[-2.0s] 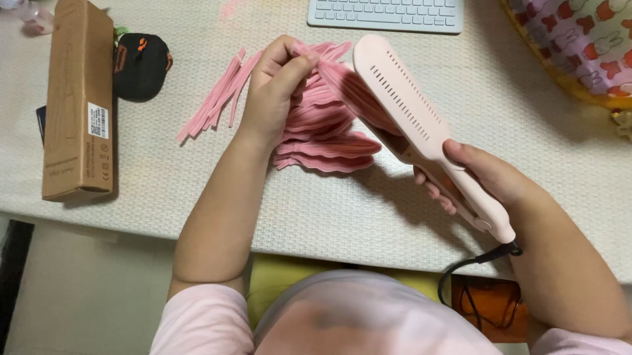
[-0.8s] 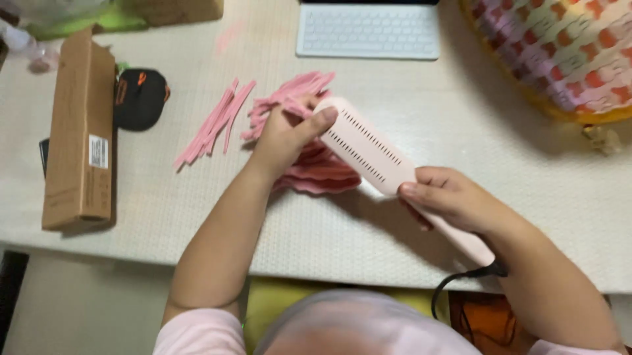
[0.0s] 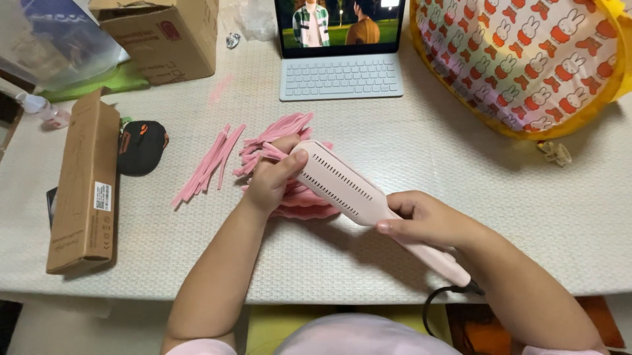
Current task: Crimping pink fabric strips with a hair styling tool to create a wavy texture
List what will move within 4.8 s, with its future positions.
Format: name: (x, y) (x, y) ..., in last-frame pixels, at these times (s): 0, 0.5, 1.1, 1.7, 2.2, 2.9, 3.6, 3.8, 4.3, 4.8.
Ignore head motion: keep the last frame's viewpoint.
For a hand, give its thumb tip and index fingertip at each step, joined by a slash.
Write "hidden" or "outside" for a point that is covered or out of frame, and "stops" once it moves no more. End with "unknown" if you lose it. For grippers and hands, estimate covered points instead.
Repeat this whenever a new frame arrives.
pale pink hair styling iron: (363, 203) (363, 212) (361, 199) (360, 196) (365, 189) (364, 187) (363, 188) (361, 193) stops
pink fabric petal: (275, 152) (274, 161) (278, 148) (276, 147) (287, 136) (287, 135) (286, 135) (279, 144) (277, 151) (276, 150)
left hand: (313, 152)/(314, 164) (304, 167)/(310, 167) (317, 148)/(318, 161) (314, 143)/(315, 162) (279, 129)/(284, 121) (296, 141)/(286, 126) (298, 137)/(294, 123) (308, 146)/(308, 158) (316, 149)/(315, 164) (312, 149)/(310, 164)
right hand: (377, 227)/(379, 229) (381, 241)/(385, 231) (368, 216)/(378, 230) (368, 212)/(373, 224) (374, 205)/(379, 217) (374, 204)/(378, 218) (372, 205)/(378, 219) (371, 210)/(378, 223) stops

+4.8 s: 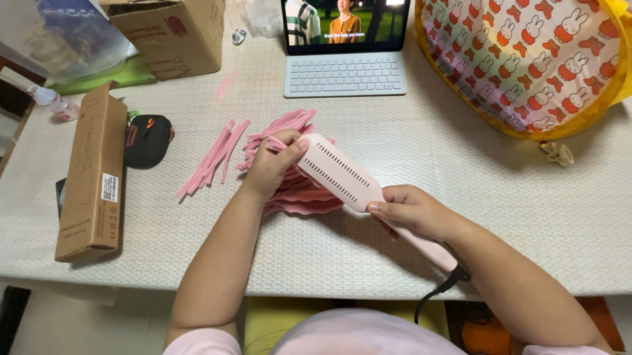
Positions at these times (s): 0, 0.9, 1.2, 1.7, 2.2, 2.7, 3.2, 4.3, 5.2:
pale pink hair styling iron: (359, 191) (359, 192) (359, 192) (360, 192) (360, 190) (365, 187) (383, 166) (389, 157) (365, 207)
pink fabric petal: (278, 144) (277, 145) (277, 144) (277, 144) (278, 142) (283, 138) (319, 142) (388, 106) (342, 163)
left hand: (313, 143)/(311, 157) (311, 145)/(307, 158) (312, 143)/(309, 158) (317, 143)/(314, 160) (321, 141)/(318, 159) (300, 139)/(308, 148) (287, 120)/(289, 117) (343, 158)/(330, 153) (301, 162)/(304, 168)
right hand: (370, 209)/(377, 223) (371, 210)/(378, 224) (371, 210)/(378, 224) (370, 209)/(378, 225) (370, 207)/(378, 221) (373, 203)/(378, 218) (391, 177)/(379, 199) (400, 170)/(388, 189) (375, 221)/(386, 233)

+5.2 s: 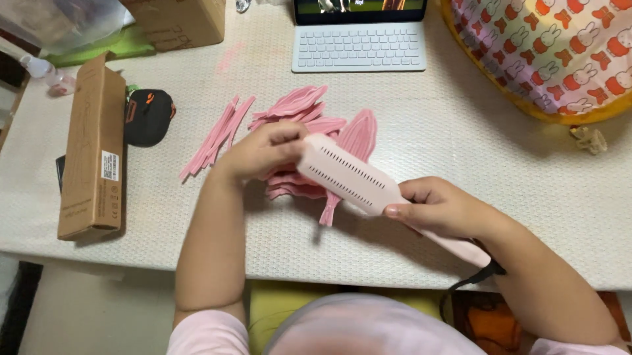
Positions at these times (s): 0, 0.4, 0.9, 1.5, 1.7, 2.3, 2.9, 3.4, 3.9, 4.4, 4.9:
pale pink hair styling iron: (377, 194) (357, 235) (355, 234) (403, 154) (402, 153) (406, 152) (433, 131) (394, 165) (403, 157) (417, 144) (414, 146)
pink fabric petal: (354, 146) (321, 197) (320, 195) (399, 95) (396, 96) (399, 98) (380, 119) (404, 115) (408, 109) (376, 138) (371, 144)
left hand: (309, 144)/(312, 151) (336, 181)/(336, 175) (333, 179)/(325, 178) (331, 144)/(346, 153) (352, 163)/(356, 170) (348, 154)/(352, 166) (345, 153)/(345, 166) (354, 167)/(348, 179) (357, 165)/(356, 178) (356, 163)/(358, 174) (356, 159)/(361, 157)
right hand: (387, 209)/(399, 222) (368, 248)/(388, 254) (366, 247)/(389, 252) (413, 172)/(412, 188) (409, 168)/(407, 186) (414, 165)/(411, 181) (442, 147)/(434, 163) (404, 182)/(403, 196) (409, 172)/(407, 189) (425, 156)/(419, 174) (422, 163)/(420, 180)

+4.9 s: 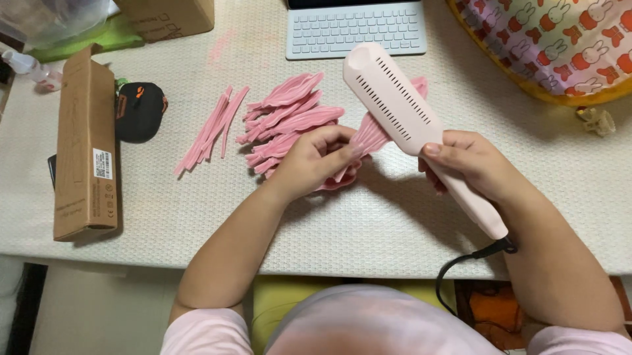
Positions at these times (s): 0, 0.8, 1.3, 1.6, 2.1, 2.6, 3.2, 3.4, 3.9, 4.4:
pale pink hair styling iron: (419, 133) (426, 125) (439, 117) (437, 119) (439, 115) (425, 127) (444, 118) (451, 117) (448, 118) (412, 115)
pink fabric petal: (373, 132) (380, 128) (388, 116) (389, 119) (391, 114) (383, 121) (318, 38) (333, 52) (395, 153) (384, 156)
left hand: (358, 149)/(363, 146) (358, 148)/(363, 143) (353, 143)/(360, 145) (354, 145)/(360, 145) (353, 145)/(355, 150) (357, 154)/(361, 152) (298, 103)/(311, 105) (315, 110)/(324, 117) (371, 170)/(364, 166) (421, 210)/(415, 185)
right hand: (427, 151)/(424, 168) (434, 143)/(431, 162) (443, 132)/(434, 151) (441, 132)/(434, 154) (443, 131)/(434, 152) (432, 141)/(426, 158) (467, 138)/(421, 156) (472, 142)/(422, 156) (474, 135)/(414, 145) (431, 163)/(423, 135)

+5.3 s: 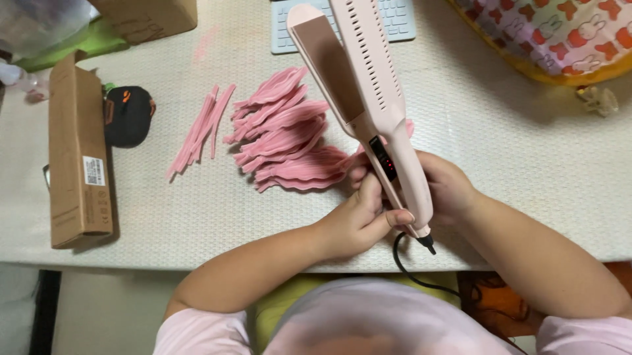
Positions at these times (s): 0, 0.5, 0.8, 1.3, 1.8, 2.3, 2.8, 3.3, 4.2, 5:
pale pink hair styling iron: (380, 123) (381, 127) (389, 131) (388, 132) (384, 128) (441, 82) (464, 70) (449, 79) (377, 140) (367, 153)
pink fabric petal: (358, 156) (358, 156) (358, 156) (358, 156) (358, 156) (381, 139) (388, 128) (284, 40) (261, 109) (264, 95)
left hand: (398, 219)/(391, 196) (401, 218)/(388, 196) (410, 225)/(396, 211) (409, 225)/(394, 211) (407, 222)/(394, 206) (379, 174)/(372, 166) (344, 150)/(351, 138) (243, 89)/(228, 64) (216, 72)/(213, 64) (263, 86)/(266, 72)
right hand: (395, 148)/(358, 161) (385, 164)/(362, 167) (388, 165)/(370, 172) (387, 161)/(367, 173) (431, 144)/(361, 165) (461, 98)/(409, 108) (483, 85)/(436, 109) (462, 101)/(441, 106) (403, 149)/(387, 166) (392, 161)/(381, 177)

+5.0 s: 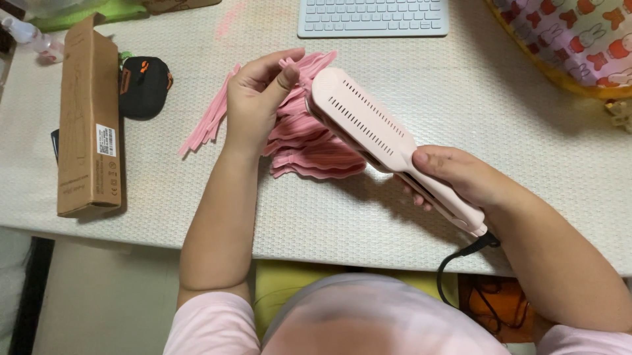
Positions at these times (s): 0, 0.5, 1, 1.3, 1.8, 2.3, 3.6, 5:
pale pink hair styling iron: (389, 148) (388, 153) (387, 157) (387, 158) (390, 162) (390, 161) (388, 160) (399, 173)
long brown cardboard box: (90, 121) (90, 121) (90, 121) (90, 121) (90, 121) (90, 121) (90, 121) (234, 72)
left hand: (295, 68)/(298, 54) (321, 91)/(333, 109) (335, 93)/(342, 110) (334, 94)/(339, 114) (336, 94)/(342, 113) (332, 95)/(342, 109) (330, 94)/(336, 114) (226, 173)/(169, 134)
right hand: (415, 159)/(401, 174) (411, 168)/(401, 181) (406, 171)/(403, 191) (404, 173)/(405, 193) (402, 175)/(407, 191) (403, 177)/(406, 192) (403, 180)/(402, 187) (430, 203)/(416, 208)

